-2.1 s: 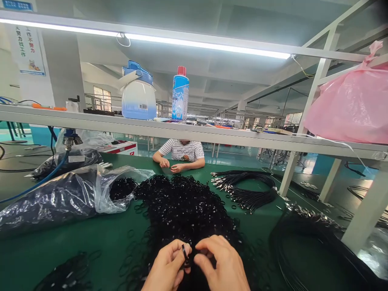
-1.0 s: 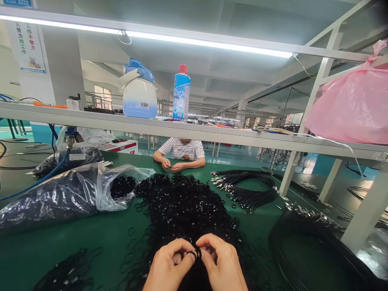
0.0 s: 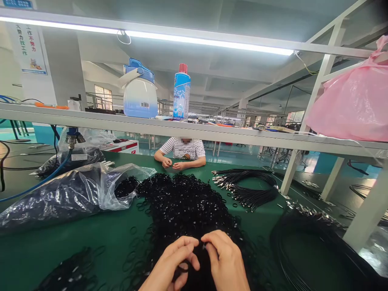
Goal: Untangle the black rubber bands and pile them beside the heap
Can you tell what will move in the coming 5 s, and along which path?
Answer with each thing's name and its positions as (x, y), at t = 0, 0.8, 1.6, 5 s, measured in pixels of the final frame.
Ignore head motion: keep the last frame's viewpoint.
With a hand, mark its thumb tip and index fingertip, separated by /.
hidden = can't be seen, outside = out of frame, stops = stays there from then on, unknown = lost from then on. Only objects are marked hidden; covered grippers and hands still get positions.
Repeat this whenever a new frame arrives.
left hand: (194, 241)/(199, 242) (190, 233)/(199, 238) (184, 229)/(198, 236) unknown
right hand: (213, 243)/(200, 243) (192, 266)/(180, 264) (191, 274)/(185, 274) unknown

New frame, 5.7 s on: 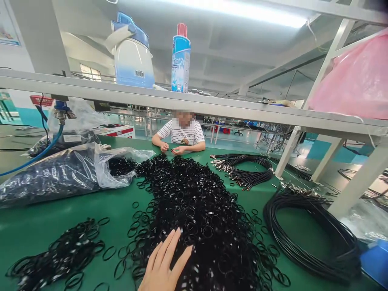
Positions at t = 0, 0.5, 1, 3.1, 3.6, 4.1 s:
left hand: (183, 279)/(192, 248) (187, 207)/(192, 191) (184, 180)/(185, 181) (189, 247)/(191, 249) unknown

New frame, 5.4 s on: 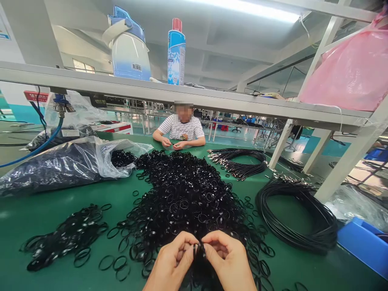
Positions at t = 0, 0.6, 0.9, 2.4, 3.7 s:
black rubber band bunch: (197, 251) (193, 249) (192, 245) (188, 245) hidden
black rubber band: (203, 251) (203, 254) (213, 247) (208, 244) (207, 254)
right hand: (205, 243)/(202, 243) (205, 249)/(192, 241) (210, 238)/(204, 239) (202, 241)/(204, 239) (199, 253)/(201, 247)

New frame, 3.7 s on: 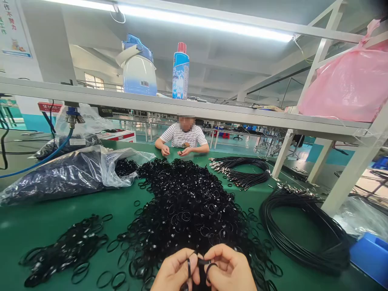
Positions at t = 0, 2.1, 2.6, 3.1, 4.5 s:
black rubber band bunch: hidden hidden hidden (187, 265) (180, 285)

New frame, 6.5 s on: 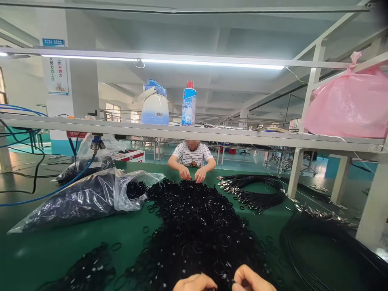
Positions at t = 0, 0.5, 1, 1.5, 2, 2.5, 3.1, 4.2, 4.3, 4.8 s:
black rubber band bunch: hidden hidden (211, 244) (213, 230) (211, 245) (219, 262) (214, 257) hidden hidden hidden

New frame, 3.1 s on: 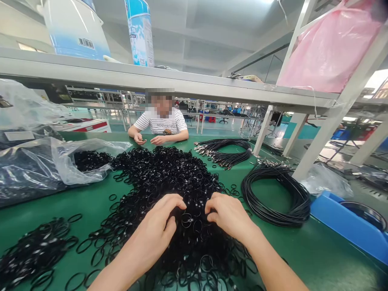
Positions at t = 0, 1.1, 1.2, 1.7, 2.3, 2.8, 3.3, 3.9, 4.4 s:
knotted black rubber bands: hidden hidden hidden hidden (177, 228) (174, 226) (180, 220) (176, 224) (178, 220)
left hand: (171, 217)/(186, 211) (67, 241)/(88, 229) (82, 248)/(96, 236) (142, 237)/(152, 227) (175, 230)/(178, 222) (175, 227)/(174, 224) (176, 222)/(179, 224) (182, 223)/(176, 231) (175, 216)/(176, 225)

